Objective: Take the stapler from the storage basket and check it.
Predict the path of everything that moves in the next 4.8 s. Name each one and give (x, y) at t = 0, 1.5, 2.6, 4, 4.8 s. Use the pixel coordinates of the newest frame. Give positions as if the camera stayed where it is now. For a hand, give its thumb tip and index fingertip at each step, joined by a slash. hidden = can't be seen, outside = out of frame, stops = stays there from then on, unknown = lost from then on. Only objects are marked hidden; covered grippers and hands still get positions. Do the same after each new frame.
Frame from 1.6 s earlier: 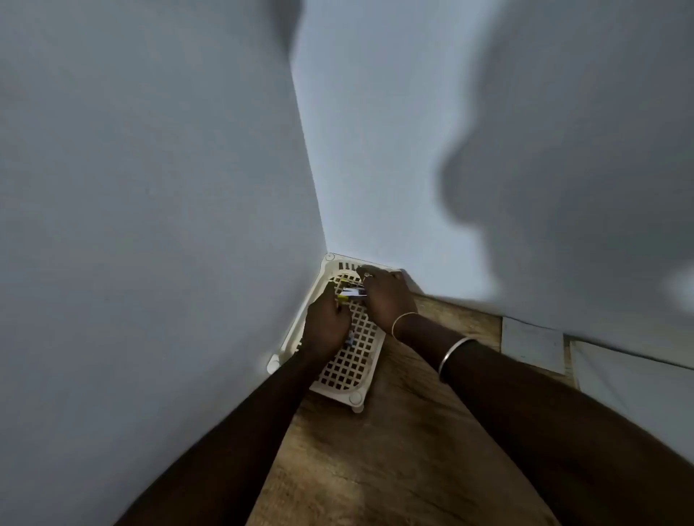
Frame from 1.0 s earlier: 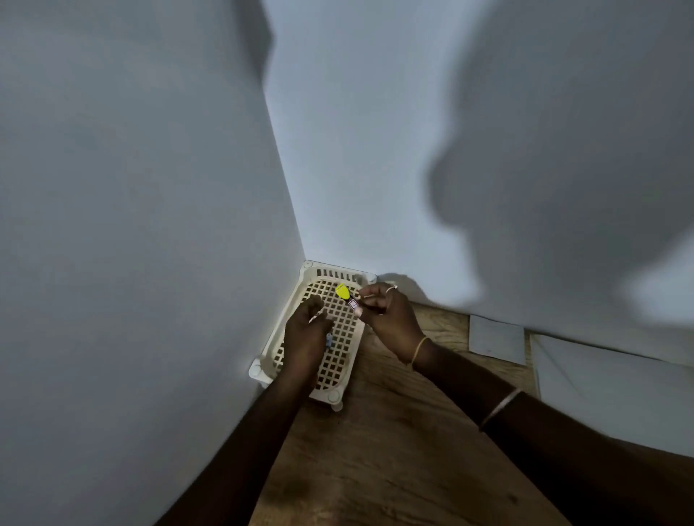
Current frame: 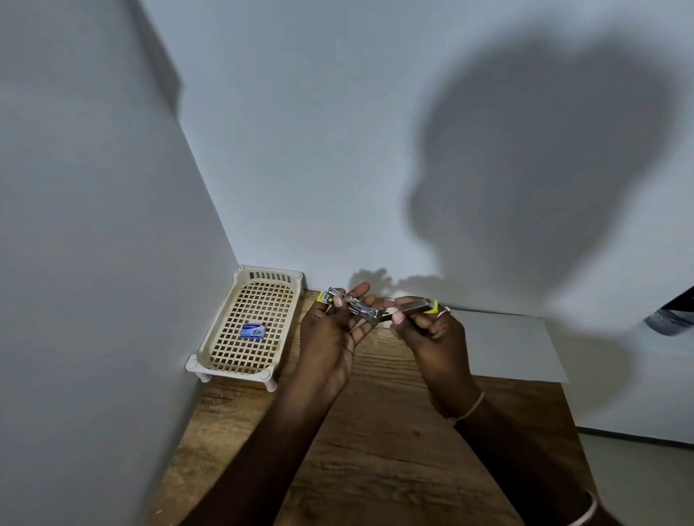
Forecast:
yellow-tipped metal stapler: (378, 311) (362, 308) (407, 351) (362, 306) (375, 329)
left hand: (347, 294)/(356, 293) (351, 298)/(358, 291) (358, 327)/(367, 301) (348, 293)/(354, 287) (342, 292)/(350, 292)
right hand: (394, 314)/(390, 307) (367, 287)/(346, 292) (337, 318)/(361, 310) (370, 302)/(351, 303) (351, 285)/(328, 288)

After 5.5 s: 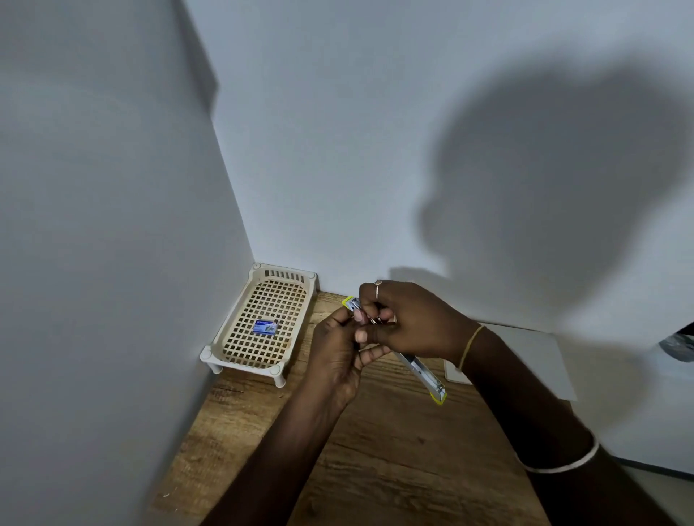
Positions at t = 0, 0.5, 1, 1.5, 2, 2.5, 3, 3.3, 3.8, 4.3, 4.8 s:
yellow-tipped metal stapler: (403, 356) (410, 362) (406, 364) (399, 360) (383, 344) (375, 323) (407, 324) (412, 391) (413, 435) stops
left hand: (369, 321)/(381, 310) (379, 318)/(391, 314) (377, 329)/(392, 315) (375, 323)/(394, 318) (360, 306)/(370, 302) (350, 298)/(356, 293) (363, 319)/(362, 308) (380, 392)/(374, 379) (382, 438)/(378, 417) (382, 445)/(377, 423) (383, 446)/(378, 417)
right hand: (356, 333)/(375, 320) (370, 335)/(389, 323) (372, 347)/(388, 324) (388, 371)/(388, 331) (376, 330)/(378, 294) (373, 337)/(381, 297) (416, 339)/(428, 312) (432, 397)/(430, 375) (430, 448)/(431, 421) (429, 454)/(430, 427) (426, 456)/(428, 423)

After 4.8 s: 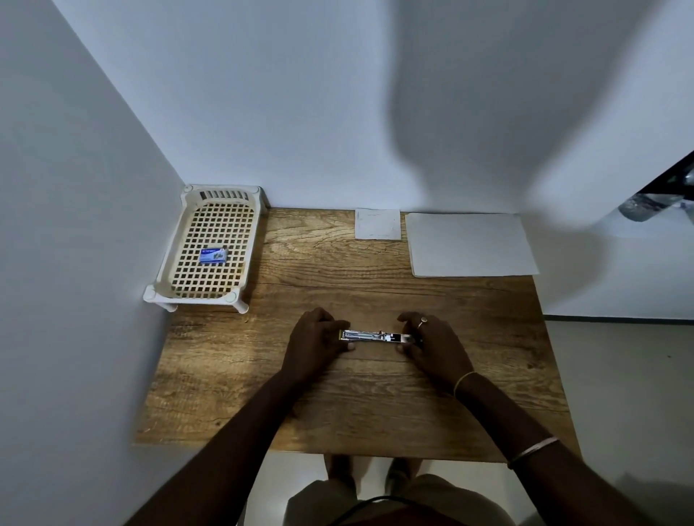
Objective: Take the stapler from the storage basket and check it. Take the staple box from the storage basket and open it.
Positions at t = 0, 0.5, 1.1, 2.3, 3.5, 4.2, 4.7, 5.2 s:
small blue staple box: (213, 255) (213, 255) (210, 254) (256, 243) (309, 249) (308, 261) (307, 268) (302, 270)
left hand: (354, 347)/(348, 323) (277, 285)/(267, 268) (198, 267)/(189, 246) (246, 260)/(224, 238) (294, 266)/(274, 222) (295, 275)/(282, 234) (295, 282)/(282, 242) (290, 282)/(275, 243)
right hand: (397, 348)/(397, 319) (339, 278)/(344, 267) (227, 259)/(228, 236) (271, 254)/(278, 214) (351, 259)/(351, 245) (344, 270)/(342, 260) (344, 277)/(339, 265) (345, 282)/(339, 283)

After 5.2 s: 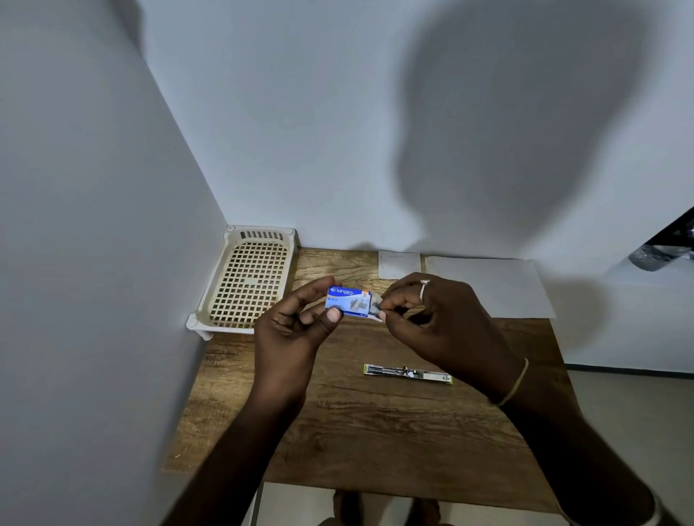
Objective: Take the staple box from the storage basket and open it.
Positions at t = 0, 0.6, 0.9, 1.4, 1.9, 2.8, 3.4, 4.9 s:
small blue staple box: (349, 302) (343, 306) (341, 302) (347, 324) (335, 394) (321, 421) hidden hidden
strip of metal staples: (376, 306) (394, 316) (367, 343) (373, 350) (354, 406) (368, 386) (379, 372) (382, 354)
left hand: (340, 311)/(329, 277) (334, 320)/(323, 289) (333, 317)/(320, 288) (340, 340)/(327, 313) (341, 413)/(326, 395) (335, 440)/(315, 422) (373, 373)/(381, 360) (382, 354)/(374, 344)
right hand: (386, 313)/(382, 314) (399, 318)/(395, 316) (375, 342)/(371, 338) (377, 352)/(378, 348) (356, 410)/(354, 406) (337, 423)/(334, 416) (385, 375)/(384, 375) (386, 354)/(388, 348)

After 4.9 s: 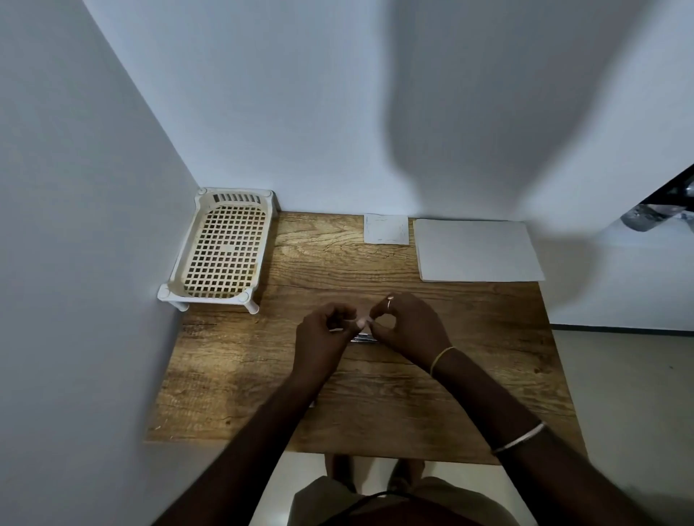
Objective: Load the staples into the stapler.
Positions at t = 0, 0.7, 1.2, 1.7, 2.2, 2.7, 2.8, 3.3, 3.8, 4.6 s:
yellow-tipped metal stapler: (365, 338) (359, 337) (365, 336) (370, 328) (373, 305) (362, 277) (359, 273) (346, 268) (342, 275) (332, 264)
strip of metal staples: (365, 322) (361, 336) hidden hidden hidden hidden hidden hidden hidden hidden
left hand: (365, 322)/(356, 312) (359, 351)/(360, 328) (359, 341)/(363, 333) (363, 336)/(358, 324) (359, 306)/(361, 300) (339, 271)/(344, 259) (338, 267)/(341, 256) (331, 262)/(334, 251) (338, 274)/(342, 262) (340, 273)/(339, 257)
right hand: (369, 322)/(371, 315) (368, 334)/(375, 337) (372, 341)/(379, 343) (378, 339)/(378, 336) (374, 309)/(372, 306) (368, 278)/(368, 279) (366, 276)/(362, 270) (371, 277)/(373, 271) (356, 288)/(354, 276) (360, 272)/(357, 265)

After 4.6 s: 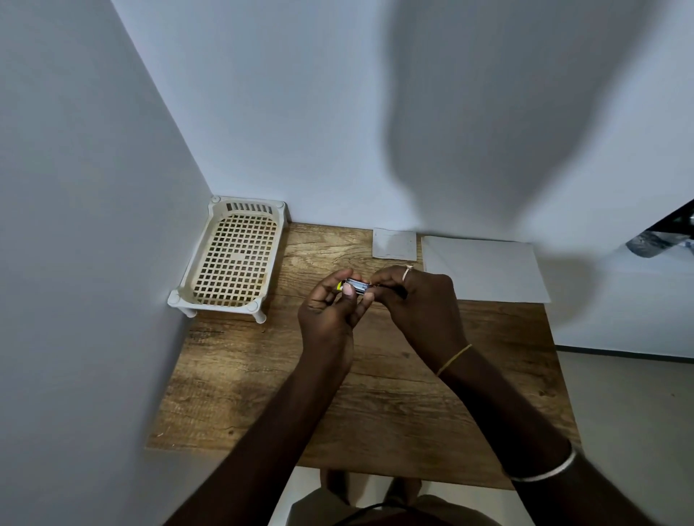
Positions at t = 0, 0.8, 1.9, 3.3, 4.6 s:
yellow-tipped metal stapler: (362, 287) (366, 290) (376, 279) (416, 314) (415, 355)
left hand: (352, 288)/(352, 272) (354, 288)/(353, 273) (365, 287)/(363, 269) (404, 329)/(403, 293) (404, 368)/(400, 336)
right hand: (373, 288)/(371, 281) (366, 297)/(364, 280) (386, 272)/(376, 268) (418, 327)/(417, 302) (418, 366)/(416, 347)

